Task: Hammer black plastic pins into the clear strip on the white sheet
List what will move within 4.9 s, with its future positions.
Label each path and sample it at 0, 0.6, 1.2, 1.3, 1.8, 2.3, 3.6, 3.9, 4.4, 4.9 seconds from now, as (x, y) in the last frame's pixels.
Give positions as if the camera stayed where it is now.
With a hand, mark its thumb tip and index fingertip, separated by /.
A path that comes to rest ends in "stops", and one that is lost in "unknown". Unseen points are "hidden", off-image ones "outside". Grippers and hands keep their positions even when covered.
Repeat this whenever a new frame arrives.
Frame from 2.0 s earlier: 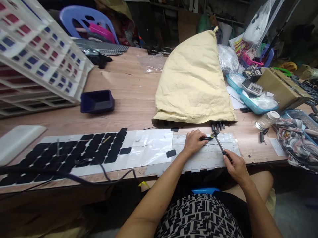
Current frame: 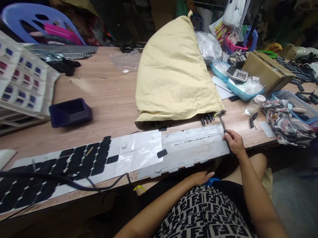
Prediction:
small hammer: (225, 130) (225, 131) (225, 131) (225, 131) (226, 131) (215, 143) (231, 130) (230, 130) (231, 130) (226, 134)
black plastic clip: (203, 121) (203, 121) (204, 122) (204, 121) (201, 134) (199, 132) hidden hidden hidden hidden
black plastic clip: (207, 120) (207, 120) (207, 120) (207, 120) (207, 120) (207, 120) (207, 120) (207, 120) (205, 121) (203, 130)
left hand: (215, 173)/(212, 168) (219, 175)/(222, 167) (201, 123)/(206, 121) (200, 122)/(205, 121) (202, 135)/(201, 132) (202, 135)/(202, 132) (208, 167)/(205, 174) (221, 164)/(220, 168) (204, 126)/(203, 125) (203, 132)/(202, 129)
right hand: (226, 134)/(224, 132) (226, 134)/(223, 133) (226, 134)/(224, 132) (226, 134)/(224, 133) (226, 136)/(224, 134) (218, 148)/(215, 142) (231, 134)/(229, 132) (230, 134)/(229, 132) (231, 134)/(229, 132) (226, 140)/(226, 136)

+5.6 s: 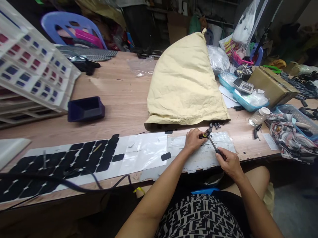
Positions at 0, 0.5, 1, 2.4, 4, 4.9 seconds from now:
small hammer: (216, 148) (237, 139) (237, 139) (237, 141) (225, 144) (234, 140)
black plastic clip: (203, 136) (214, 150) hidden hidden hidden hidden
black plastic clip: (211, 125) (211, 125) (211, 125) (206, 138) (206, 136) hidden
left hand: (206, 138)/(206, 136) (213, 154)/(215, 151) (206, 180)/(207, 175) (207, 139)/(208, 136) (207, 139)/(207, 129) (211, 188)/(211, 183)
right hand: (219, 154)/(216, 150) (236, 142)/(234, 141) (236, 143)/(234, 141) (235, 144)/(234, 142) (226, 148)/(225, 144) (233, 144)/(232, 142)

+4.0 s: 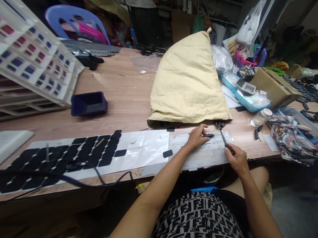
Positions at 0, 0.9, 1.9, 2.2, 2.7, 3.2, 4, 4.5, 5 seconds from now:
small hammer: (226, 143) (234, 140) (234, 140) (225, 145) (220, 148) (237, 139) stops
black plastic clip: (217, 125) (217, 125) (208, 136) (207, 136) (206, 135) (208, 136) hidden hidden hidden
black plastic clip: (220, 125) (220, 125) (220, 125) (220, 125) (220, 125) (220, 125) (220, 125) (217, 124) (211, 133)
left hand: (209, 138)/(208, 129) (211, 186)/(211, 182) (206, 138)/(206, 136) (207, 138)/(207, 136) (207, 137)/(208, 135) (207, 137)/(207, 135) (203, 178)/(205, 171) (219, 125)/(217, 126) (208, 135)/(209, 133)
right hand: (226, 148)/(226, 144) (234, 145)/(232, 142) (234, 145)/(232, 143) (227, 152)/(226, 146) (222, 153)/(219, 148) (236, 142)/(234, 141) stops

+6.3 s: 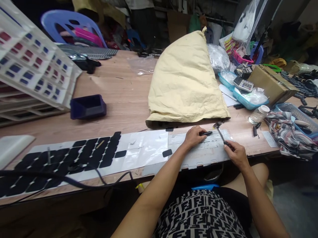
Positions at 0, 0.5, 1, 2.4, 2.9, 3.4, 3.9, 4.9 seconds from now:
small hammer: (224, 141) (234, 137) (234, 137) (234, 137) (234, 137) (234, 136) (227, 142) (212, 147)
black plastic clip: (206, 133) (222, 178) hidden hidden hidden hidden hidden hidden
black plastic clip: hidden hidden hidden hidden (202, 122) (200, 135) stops
left hand: (205, 136)/(207, 133) (218, 178)/(222, 176) (205, 178)/(207, 172) (205, 117)/(202, 116) (201, 125)/(200, 125) (197, 139)/(199, 135) (203, 139)/(202, 136) (203, 138)/(202, 135)
right hand: (225, 146)/(224, 142) (232, 140)/(232, 138) (233, 140)/(232, 138) (233, 141)/(232, 138) (233, 140)/(233, 137) (233, 140)/(233, 137) (227, 148)/(227, 143) (215, 152)/(212, 148)

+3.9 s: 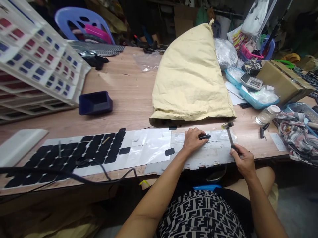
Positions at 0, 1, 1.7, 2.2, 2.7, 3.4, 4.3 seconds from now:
small hammer: (232, 143) (215, 149) (234, 138) stops
black plastic clip: (204, 137) (203, 135) (218, 185) hidden hidden hidden hidden
left hand: (207, 139)/(205, 136) (206, 138)/(205, 135) (216, 184)/(218, 182) (212, 183)/(214, 180) (179, 123)/(179, 123) (165, 123)/(164, 120) (209, 140)/(210, 135)
right hand: (232, 150)/(231, 144) (218, 154)/(215, 149) (233, 141)/(233, 138) stops

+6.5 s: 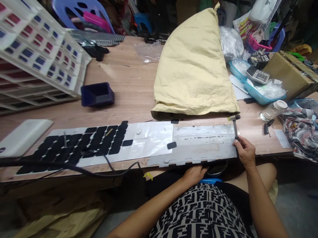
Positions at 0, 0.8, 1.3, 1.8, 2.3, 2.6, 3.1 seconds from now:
small hammer: (236, 136) (236, 135) (236, 135) (221, 143) (218, 141) (223, 138) (234, 133)
black plastic clip: hidden hidden (206, 130) (206, 129) (207, 126) (208, 128) (227, 186)
left hand: (208, 171)/(207, 170) (174, 117)/(172, 119) (204, 132)/(204, 130) (207, 131)/(208, 128) (208, 129)/(207, 127) (207, 129)/(207, 127) (221, 182)/(223, 182)
right hand: (235, 141)/(235, 137) (235, 140)/(235, 136) (235, 141)/(235, 137) (224, 150)/(222, 144) (219, 147)/(218, 141) (224, 144)/(224, 138) (233, 138)/(233, 134)

